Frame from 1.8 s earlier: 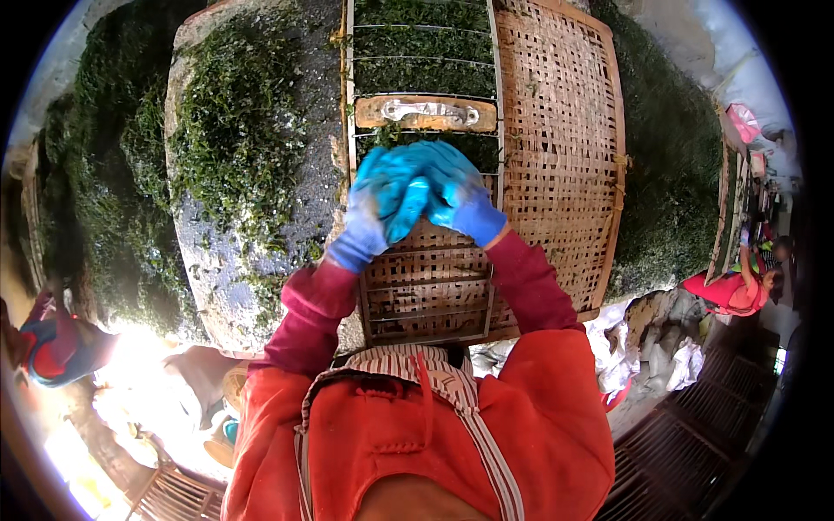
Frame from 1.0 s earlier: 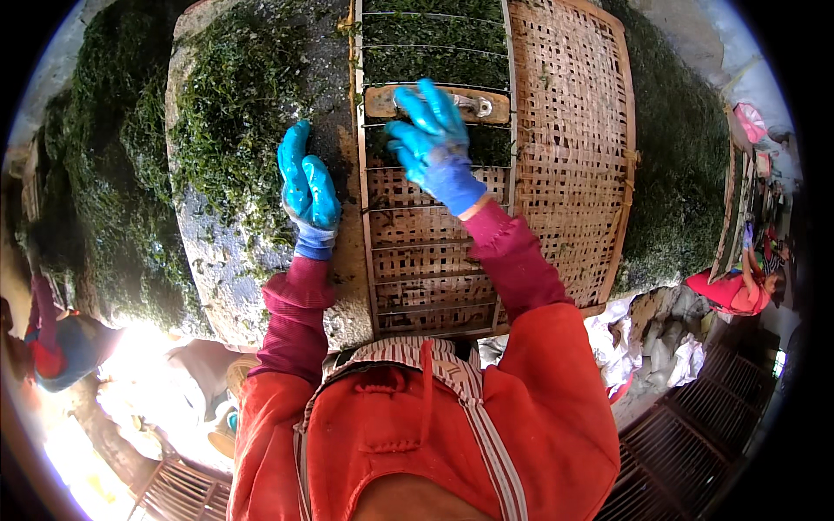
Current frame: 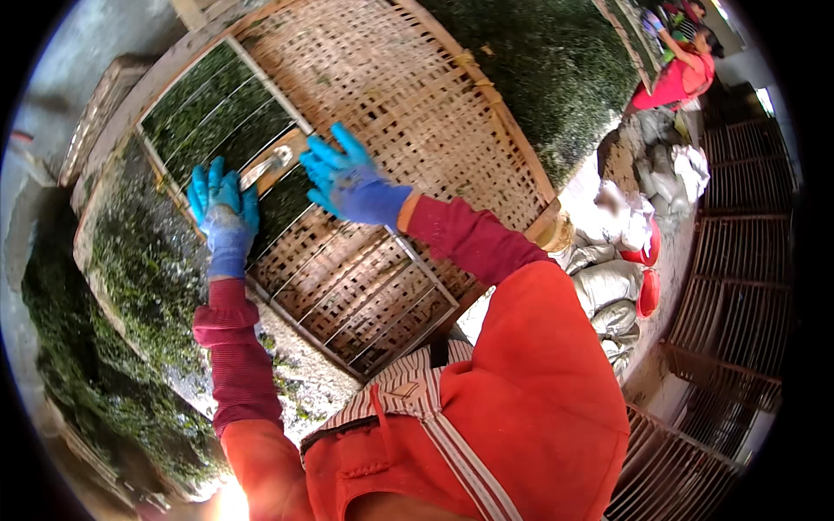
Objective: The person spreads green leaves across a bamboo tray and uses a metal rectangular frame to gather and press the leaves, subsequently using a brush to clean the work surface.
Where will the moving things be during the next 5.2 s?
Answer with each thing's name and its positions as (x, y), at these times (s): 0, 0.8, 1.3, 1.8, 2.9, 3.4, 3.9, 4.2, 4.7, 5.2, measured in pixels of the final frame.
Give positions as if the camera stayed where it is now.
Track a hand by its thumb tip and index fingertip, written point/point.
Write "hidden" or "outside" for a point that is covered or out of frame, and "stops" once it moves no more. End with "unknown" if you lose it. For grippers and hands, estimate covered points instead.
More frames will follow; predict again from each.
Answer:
bunch of dark green seaweed: hidden hidden hidden (143, 393) (107, 398) (50, 384) (148, 382) (152, 379) (144, 394) (139, 397)
left hand: (243, 192)/(232, 179) (274, 213)/(263, 184) (197, 399)/(162, 390) (158, 406)/(142, 398) (157, 418)/(150, 412) (139, 416)/(138, 408) (122, 454)/(110, 438) (121, 467)/(111, 458) (171, 378)/(162, 363) (165, 397)/(159, 377)
right hand: (321, 189)/(312, 169) (253, 177)/(246, 165) (296, 235)/(288, 204) (207, 362)/(191, 357) (74, 392)/(85, 392) unknown

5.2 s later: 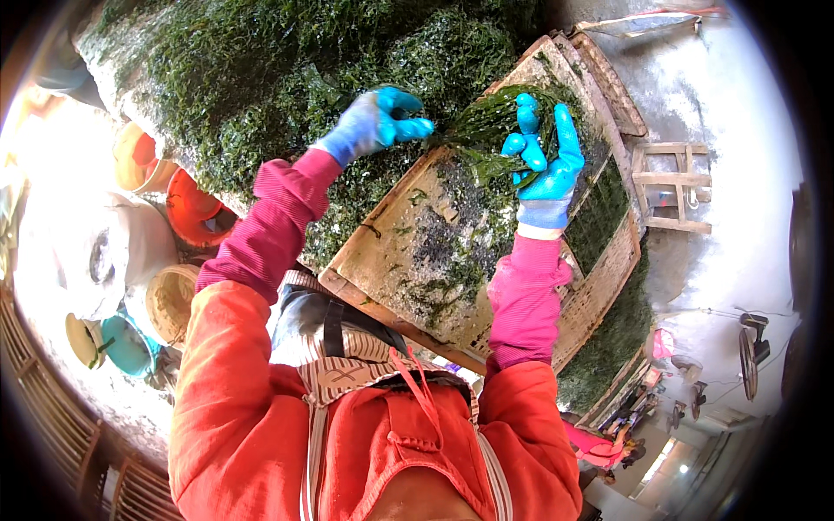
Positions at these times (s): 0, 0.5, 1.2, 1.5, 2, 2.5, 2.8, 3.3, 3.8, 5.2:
bunch of dark green seaweed: (502, 130) (499, 124) (576, 96) (555, 127) (394, 212) (397, 202) (395, 202) (402, 196) (420, 192) (445, 203)
broad light green seaweed strip: hidden (420, 121) (369, 47) (240, 74) (277, 48) (336, 16) (222, 5) (153, 28) (88, 326) hidden
left hand: (427, 126)/(418, 106) (370, 132)/(363, 131) (209, 79)/(206, 72) (224, 57)/(227, 49) (364, 119)/(379, 109) outside unknown
right hand: (566, 117)/(536, 101) (552, 121)/(527, 107) (626, 94)/(601, 66) (568, 107)/(541, 97) (385, 213)/(377, 217) (406, 197)/(393, 191) (405, 190)/(393, 183) (411, 183)/(394, 182) (433, 168)/(416, 165) (459, 188)/(448, 180)

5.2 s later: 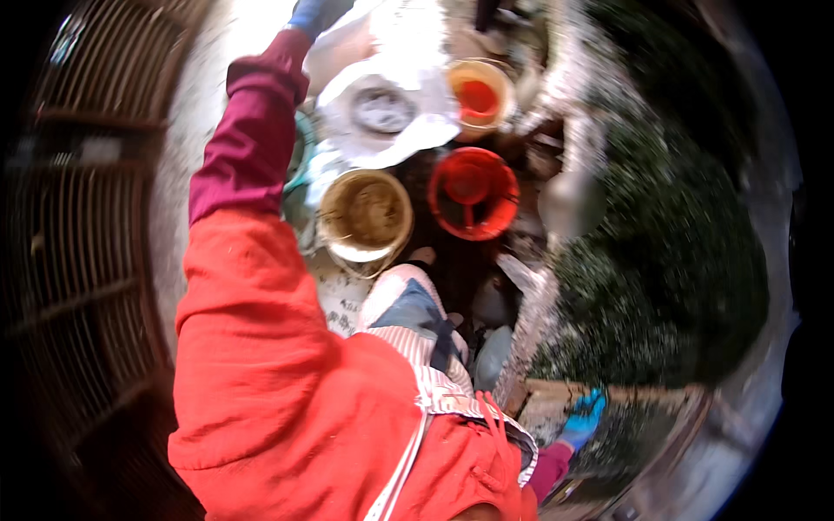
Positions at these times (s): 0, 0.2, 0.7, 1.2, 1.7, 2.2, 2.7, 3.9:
bunch of dark green seaweed: (584, 401) (589, 395) (589, 395) (588, 395) (694, 387) (708, 413) (561, 455) (552, 486)
left hand: (345, 0)/outside (567, 126)/(579, 119) (611, 332)/(637, 329) (700, 308)/(720, 300) (723, 364)/(731, 371) (642, 349)/(641, 335) (582, 444)/(574, 457) (564, 472)/(584, 472)
right hand: (598, 404)/(598, 394) (598, 398)/(597, 388) (591, 399)/(592, 388) (595, 401)/(597, 388) (681, 358)/(685, 347) (725, 425)/(732, 407) (545, 466)/(544, 454) (533, 505)/(549, 508)

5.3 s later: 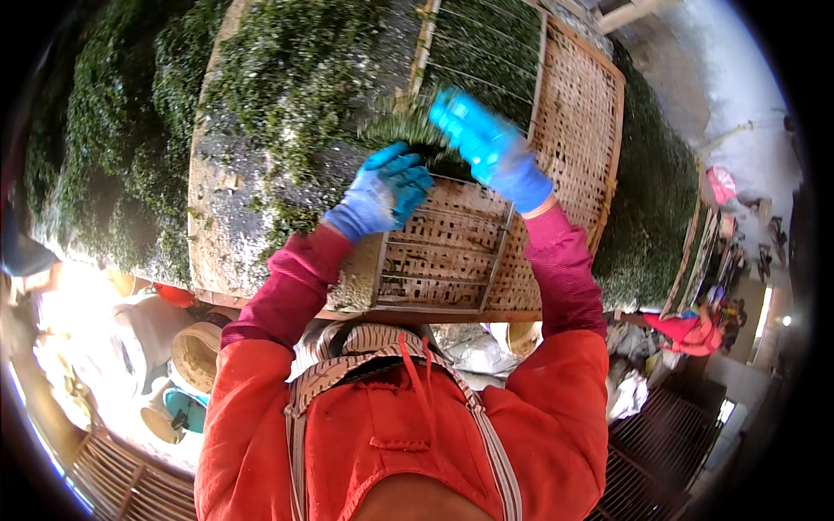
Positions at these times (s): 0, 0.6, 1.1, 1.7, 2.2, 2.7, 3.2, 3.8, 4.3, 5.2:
bunch of dark green seaweed: (410, 130) (453, 160) (477, 166) (487, 166) (490, 168) (499, 175) (458, 163) (470, 166) (459, 163) hidden
left hand: (413, 189)/(429, 176) (412, 180)/(411, 151) (406, 138)/(411, 108) (436, 186)/(442, 158) (476, 199)/(480, 171) (479, 194)/(494, 174) (486, 204)/(486, 185) (455, 198)/(456, 162) (423, 178)/(425, 165) (473, 172)/(480, 152)
right hand: (462, 144)/(441, 114) (483, 195)/(485, 176) (399, 173)/(403, 152) (421, 186)/(418, 166) (477, 201)/(488, 179) (506, 200)/(519, 165) (530, 166)/(524, 147) (479, 197)/(483, 170) (480, 196)/(487, 172) (482, 127)/(487, 110)

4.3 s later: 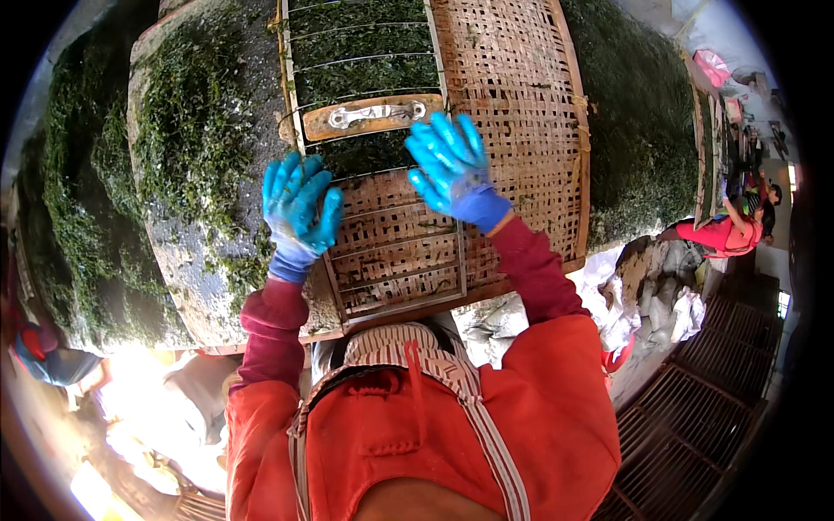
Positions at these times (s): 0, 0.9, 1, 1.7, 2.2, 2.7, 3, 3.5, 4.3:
bunch of dark green seaweed: hidden hidden hidden (135, 190) (39, 223) (94, 208) (39, 226) (44, 184) (40, 143)
left hand: (332, 186)/(329, 172) (401, 152)/(404, 126) (329, 152)/(313, 118) (123, 208)/(120, 198) (37, 227)/(27, 215) (93, 265)/(78, 263) (60, 256)/(43, 242) (133, 238)/(136, 234) (100, 180)/(100, 160)
right hand: (416, 175)/(412, 147) (389, 101)/(392, 79) (405, 97)/(409, 79) (421, 92)/(433, 74) (90, 213)/(63, 160) (79, 195)/(82, 197) (16, 212)/(19, 212) unknown

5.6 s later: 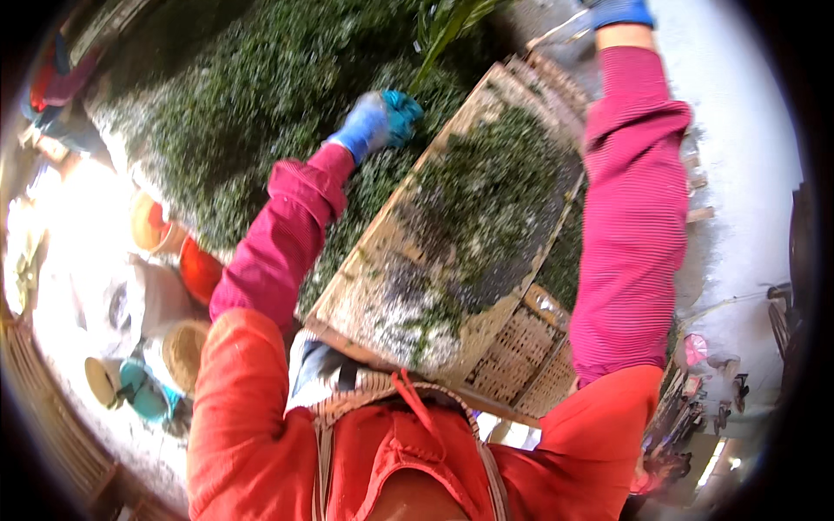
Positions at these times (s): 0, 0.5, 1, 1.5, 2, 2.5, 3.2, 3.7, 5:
bunch of dark green seaweed: (463, 16) (553, 56) (455, 150) (446, 189) (456, 201) (454, 210) hidden hidden hidden
broad light green seaweed strip: hidden (275, 129) (337, 91) (339, 163) (330, 121) (248, 134) (231, 222) (229, 237) (317, 301)
thin green seaweed strand: hidden hidden hidden hidden hidden hidden (289, 206) (338, 182) (398, 194)
left hand: (412, 99)/(415, 91) (240, 99)/(246, 85) outside (328, 173)/(324, 171) (308, 97)/(322, 88) (169, 66)/(192, 35) (203, 229)/(207, 200) (201, 257)/(199, 229) (332, 328)/(334, 315)
right hand: outside outside (504, 111)/(478, 111) (476, 174)/(460, 181) (489, 194)/(472, 197) (470, 203)/(463, 206) (304, 210)/(308, 206) (409, 165)/(401, 174) (434, 192)/(426, 194)

